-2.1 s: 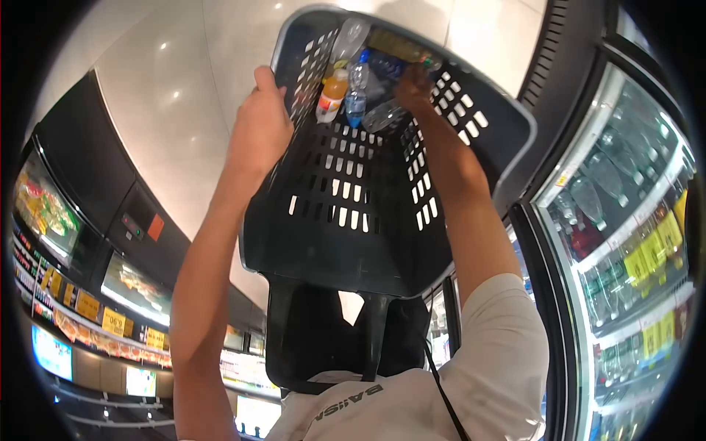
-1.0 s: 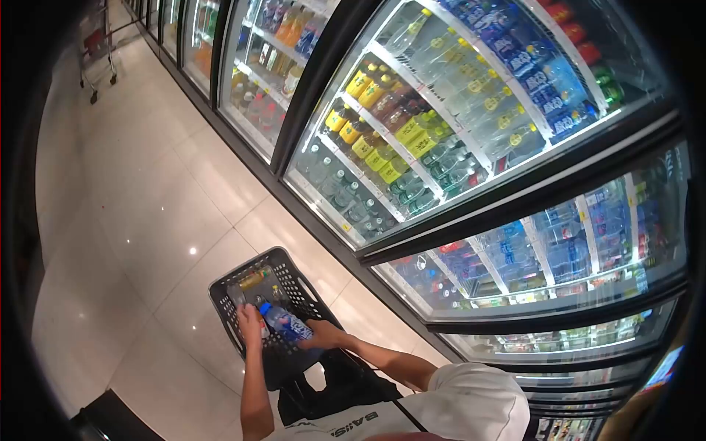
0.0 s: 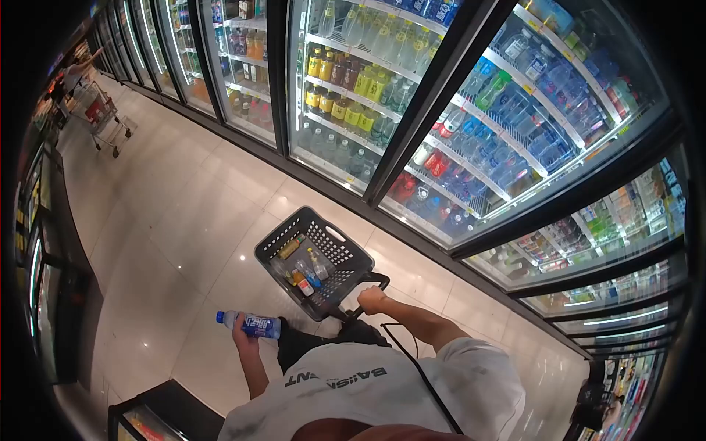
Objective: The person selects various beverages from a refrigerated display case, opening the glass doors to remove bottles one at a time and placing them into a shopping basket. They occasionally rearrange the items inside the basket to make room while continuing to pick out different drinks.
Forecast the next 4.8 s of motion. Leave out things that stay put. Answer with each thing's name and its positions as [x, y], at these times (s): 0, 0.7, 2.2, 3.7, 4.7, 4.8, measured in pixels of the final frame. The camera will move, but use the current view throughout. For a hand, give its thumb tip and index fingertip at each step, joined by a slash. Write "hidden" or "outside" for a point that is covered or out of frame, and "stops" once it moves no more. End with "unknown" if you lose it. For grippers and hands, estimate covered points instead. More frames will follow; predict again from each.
dark plastic shopping basket: [314, 262] [319, 285] [279, 159] stops
blue-labelled drink bottle with blue cap: [252, 324] [179, 279] [218, 89] outside hidden hidden
glass refrigerator door: [359, 88] [359, 88] [360, 54] [416, 105] [359, 76] [353, 80]
left hand: [241, 312]/[241, 310] [177, 270]/[177, 264] [221, 87]/[226, 85] outside [231, 29]/[235, 28] [228, 35]/[232, 34]
right hand: [367, 308]/[367, 305] [304, 303]/[313, 302] [272, 22]/[283, 23] [228, 69]/[234, 72] [224, 69]/[233, 62] [223, 78]/[232, 73]

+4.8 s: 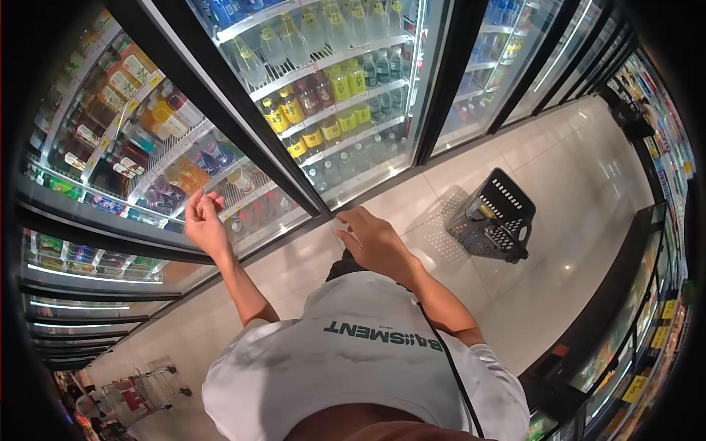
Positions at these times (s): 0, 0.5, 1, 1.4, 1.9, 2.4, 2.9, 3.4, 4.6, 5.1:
dark plastic shopping basket: [492, 216] [492, 216] [502, 196] [507, 206] [501, 225] [497, 218] [489, 201] [480, 204] [459, 211] [484, 208]
clear bottle with yellow cap: hidden hidden hidden hidden hidden [449, 213] [449, 213] [449, 213] hidden [479, 222]
left hand: [206, 195]/[203, 189] [316, 137]/[320, 135] [425, 122]/[424, 118] [387, 183]/[385, 180] [432, 277]/[429, 273] [461, 235]/[450, 228] [454, 230]/[449, 220] [451, 229]/[448, 225] [448, 229]/[448, 227] [457, 229]/[452, 222]
right hand: [342, 235]/[343, 216] [492, 214]/[497, 209] [512, 242]/[522, 231] [491, 227]/[496, 226] [460, 243]/[464, 241] [468, 256]/[471, 254] [476, 242]/[473, 240] [468, 227]/[467, 224] [446, 226]/[443, 221] [485, 235]/[489, 235]

